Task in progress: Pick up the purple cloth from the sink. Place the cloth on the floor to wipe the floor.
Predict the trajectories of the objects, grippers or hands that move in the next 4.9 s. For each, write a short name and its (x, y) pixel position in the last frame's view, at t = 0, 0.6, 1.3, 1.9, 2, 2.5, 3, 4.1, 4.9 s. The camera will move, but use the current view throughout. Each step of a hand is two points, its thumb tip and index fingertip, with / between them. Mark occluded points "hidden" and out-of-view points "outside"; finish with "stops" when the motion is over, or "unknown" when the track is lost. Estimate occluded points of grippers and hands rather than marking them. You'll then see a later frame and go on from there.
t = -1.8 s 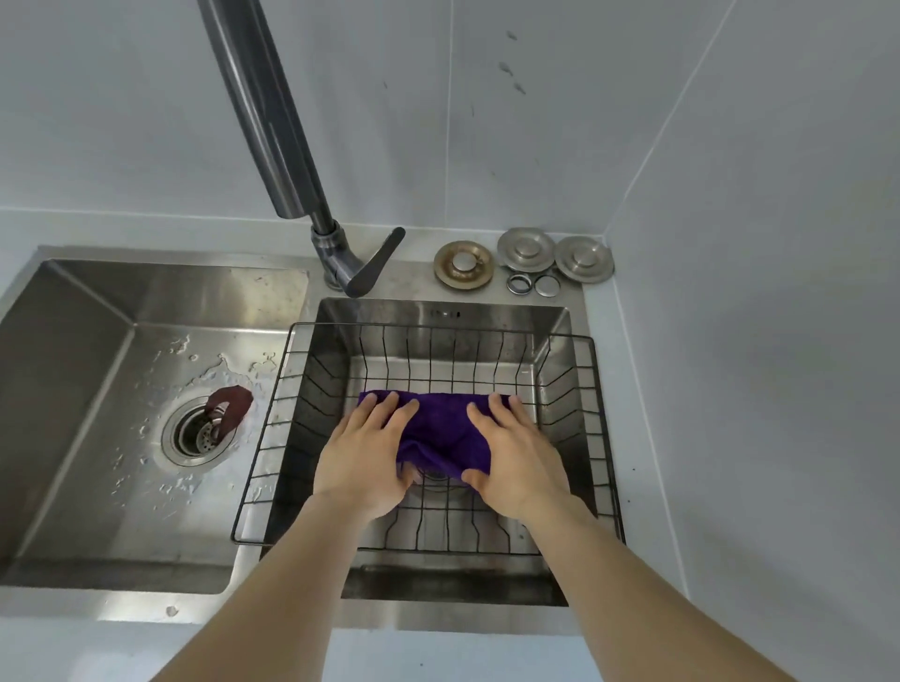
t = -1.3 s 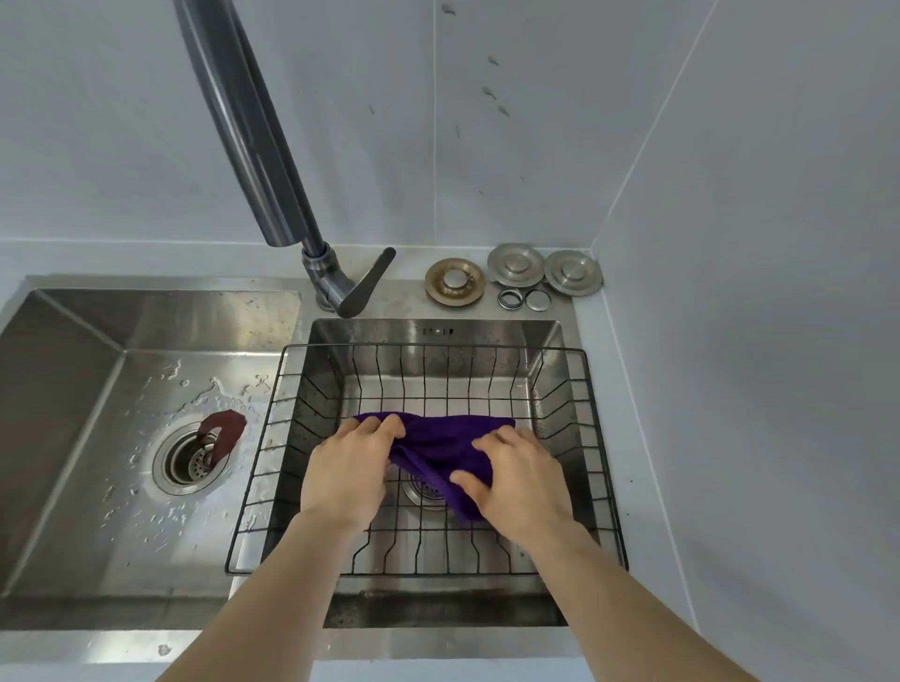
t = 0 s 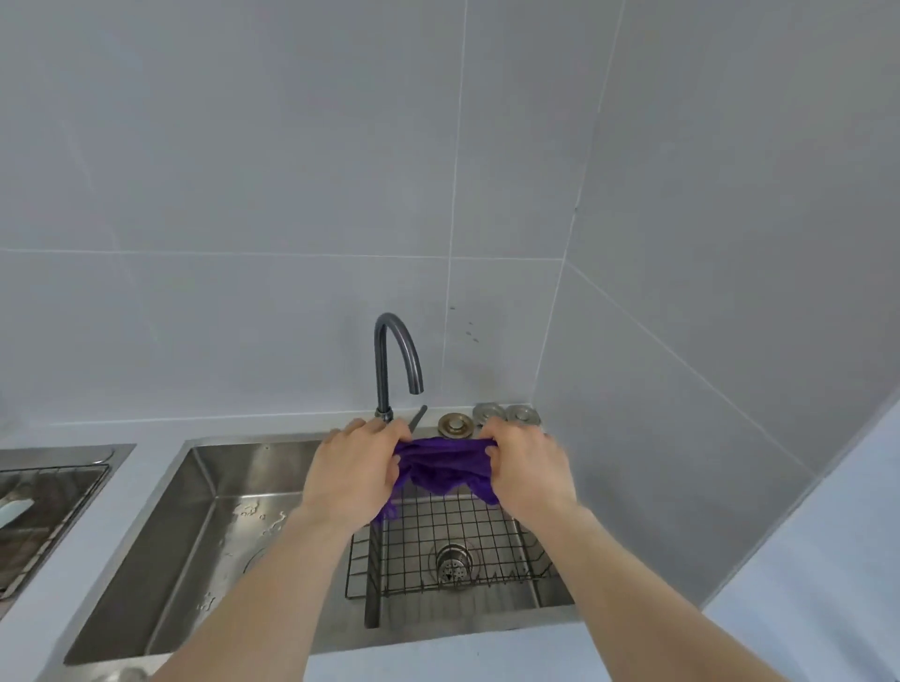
purple cloth: (443, 464) (424, 561) outside outside outside outside outside outside outside
left hand: (400, 453)/(411, 435) (355, 510)/(377, 476) outside outside outside outside outside outside outside
right hand: (497, 447)/(482, 436) (519, 506)/(494, 486) outside outside outside outside outside outside outside

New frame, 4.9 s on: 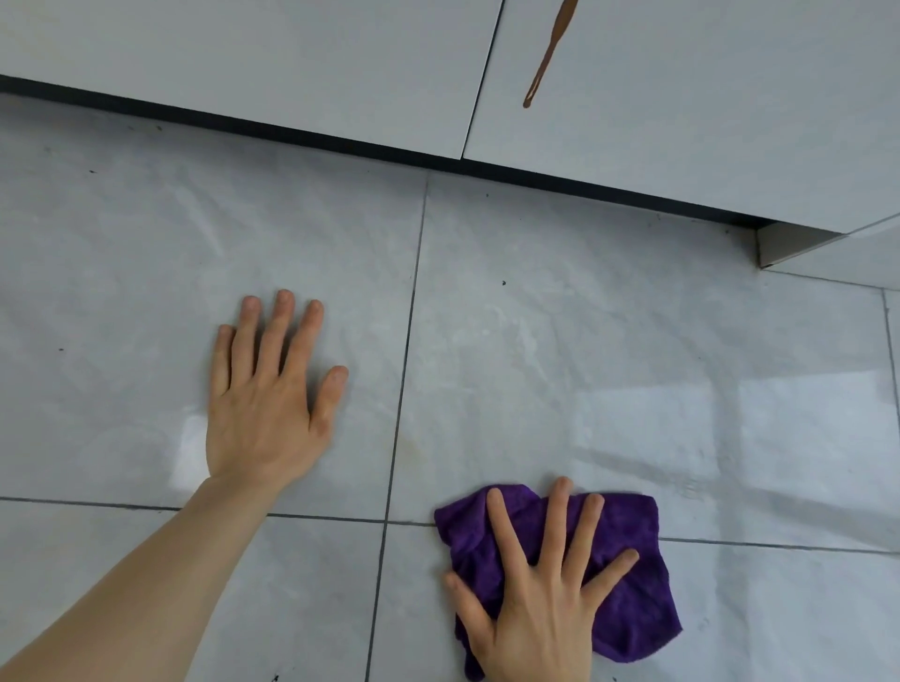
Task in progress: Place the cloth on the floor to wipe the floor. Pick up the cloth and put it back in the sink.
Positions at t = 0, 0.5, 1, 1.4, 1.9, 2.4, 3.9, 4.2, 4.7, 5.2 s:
purple cloth: (558, 574) (436, 369) (431, 489) (601, 435) (527, 507) (486, 515) (591, 524) (568, 551) (555, 616) outside
left hand: (333, 369)/(304, 307) (311, 359)/(301, 302) (346, 377)/(309, 303) (415, 417)/(378, 333) (410, 410)/(382, 333) (405, 437)/(381, 356) (535, 587)/(556, 513) (494, 606)/(522, 551) (468, 659)/(504, 631) outside
right hand: (442, 576)/(494, 495) (330, 357)/(377, 293) (330, 525)/(348, 442) (510, 415)/(546, 360) (421, 477)/(478, 416) (379, 531)/(422, 449) (603, 594)/(625, 526) (620, 641)/(609, 579) outside/(611, 657) outside

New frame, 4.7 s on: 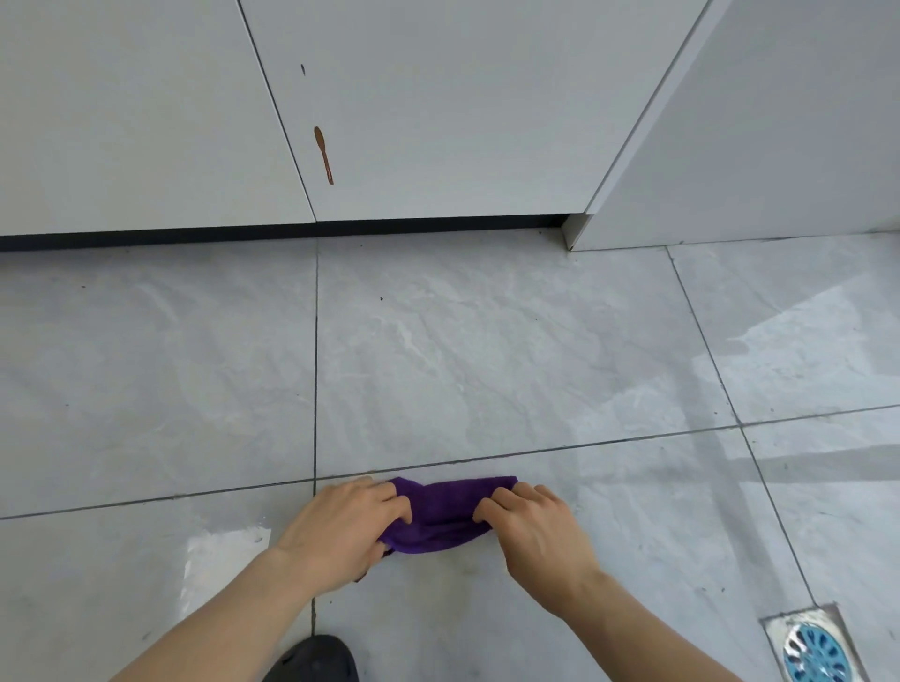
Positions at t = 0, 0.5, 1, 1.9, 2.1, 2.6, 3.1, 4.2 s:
left hand: (380, 554)/(405, 529) (353, 516)/(388, 477) unknown
right hand: (534, 555)/(490, 534) (612, 539)/(543, 498) unknown

